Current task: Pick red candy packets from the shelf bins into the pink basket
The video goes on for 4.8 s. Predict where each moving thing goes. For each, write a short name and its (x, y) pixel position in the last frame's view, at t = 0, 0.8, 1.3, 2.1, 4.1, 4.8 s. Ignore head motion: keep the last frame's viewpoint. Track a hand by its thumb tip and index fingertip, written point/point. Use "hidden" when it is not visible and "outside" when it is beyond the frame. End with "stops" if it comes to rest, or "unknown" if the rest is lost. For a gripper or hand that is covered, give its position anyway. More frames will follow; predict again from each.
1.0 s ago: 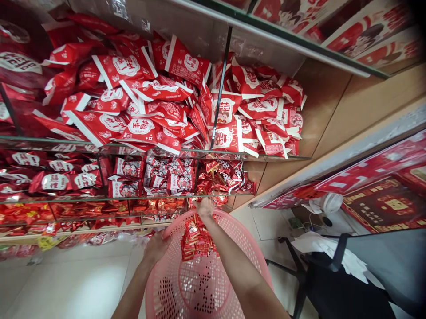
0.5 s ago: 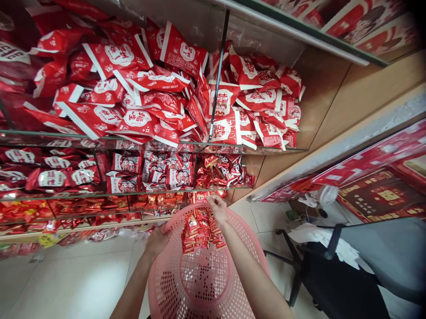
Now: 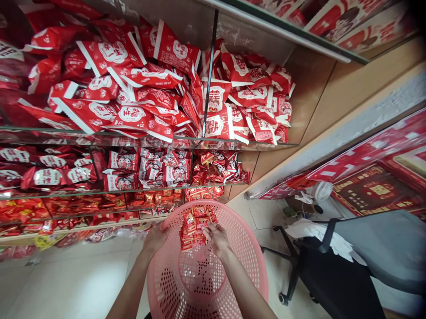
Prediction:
right hand: (207, 221)/(211, 224) (206, 219)/(207, 222) (202, 227)/(202, 213) (193, 226)/(197, 208) (209, 200)/(211, 199) (204, 201)/(204, 204)

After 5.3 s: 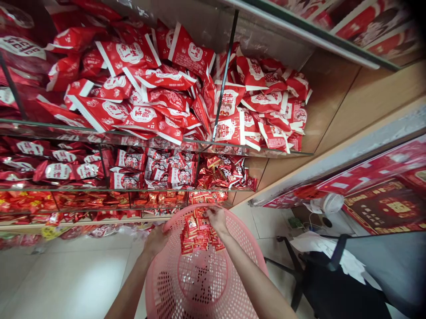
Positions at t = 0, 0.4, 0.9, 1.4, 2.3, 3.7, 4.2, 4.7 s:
right hand: (207, 209)/(205, 209) (208, 211)/(205, 208) (207, 212)/(204, 207) (202, 212)/(201, 210) (194, 224)/(199, 206) (219, 197)/(217, 196) (223, 201)/(220, 198) (217, 197)/(217, 197)

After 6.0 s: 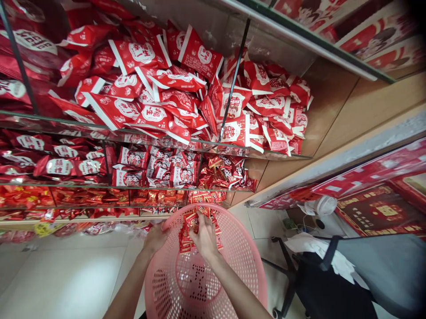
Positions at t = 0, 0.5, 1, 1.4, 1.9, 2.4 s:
right hand: (194, 229)/(197, 211) (186, 235)/(187, 221) (184, 222)/(183, 213) (182, 222)/(186, 213) (183, 225)/(187, 211) (184, 227)/(191, 207)

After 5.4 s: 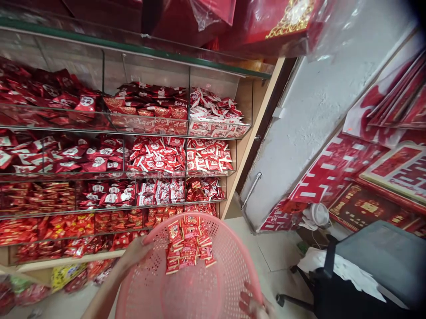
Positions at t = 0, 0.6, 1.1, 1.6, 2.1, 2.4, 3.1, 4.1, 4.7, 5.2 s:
pink plastic basket: (189, 276) (189, 290) (191, 294) (186, 285) (188, 287) (185, 287) (185, 281) (187, 274) (187, 277) (188, 280)
pile of small red candy packets: (188, 243) (186, 251) (184, 251) (180, 247) (187, 243) (185, 244) (182, 242) (182, 239) (182, 240) (185, 239)
left hand: (155, 243)/(154, 247) (150, 242)/(146, 254) (173, 213)/(167, 226) (175, 214)/(167, 224) (178, 213)/(171, 223) (177, 215)/(169, 224) (179, 211)/(172, 221) stops
right hand: (246, 297)/(244, 284) (255, 299)/(246, 282) (260, 303)/(260, 301) (249, 280)/(255, 263) (153, 270)/(155, 262) (153, 265)/(154, 263) (160, 249)/(164, 237) (171, 241)/(169, 228) (166, 241)/(168, 227) (154, 252)/(151, 248)

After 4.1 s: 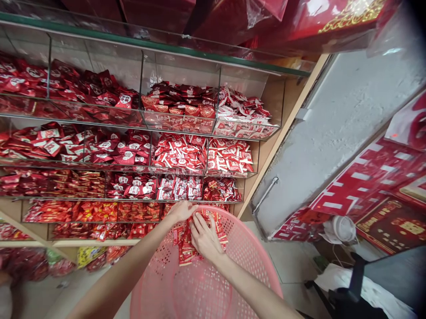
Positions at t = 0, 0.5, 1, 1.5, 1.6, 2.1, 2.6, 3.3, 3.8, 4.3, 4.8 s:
pink plastic basket: (205, 270) (205, 273) (205, 276) (204, 276) stops
small red candy packet: hidden hidden hidden hidden hidden (168, 262) (182, 253) (214, 222) (195, 226) hidden hidden
right hand: (190, 235)/(189, 223) (186, 235)/(187, 221) (173, 244)/(171, 240) (173, 239)/(170, 229) (171, 242)/(170, 230) (172, 262)/(175, 254) (180, 256)/(186, 247) (209, 227)/(214, 214) (195, 233)/(192, 222) (188, 239)/(183, 223) (185, 234)/(186, 224)

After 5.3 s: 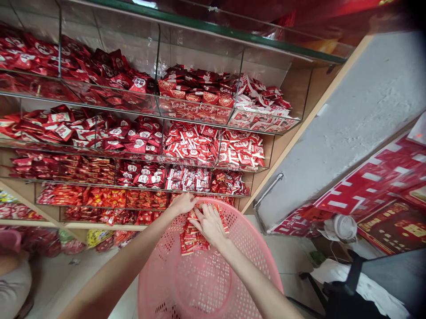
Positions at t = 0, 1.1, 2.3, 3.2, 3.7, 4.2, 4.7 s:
pink plastic basket: (209, 265) (209, 271) (207, 274) (197, 261) (203, 252) (219, 238) (226, 231)
pile of small red candy packets: (203, 228) (201, 232) (204, 231) (198, 224) (204, 222) (220, 212) (230, 207)
left hand: (198, 198)/(194, 205) (198, 208)/(193, 206) (196, 209)/(191, 206) (192, 201)/(185, 203) (200, 199)/(195, 202) (209, 191)/(201, 197) (211, 192)/(203, 200)
right hand: (191, 220)/(195, 210) (191, 229)/(191, 220) (175, 261)/(176, 256) (170, 258)/(169, 249) (189, 239)/(185, 234) (206, 229)/(202, 227) (223, 217)/(216, 215)

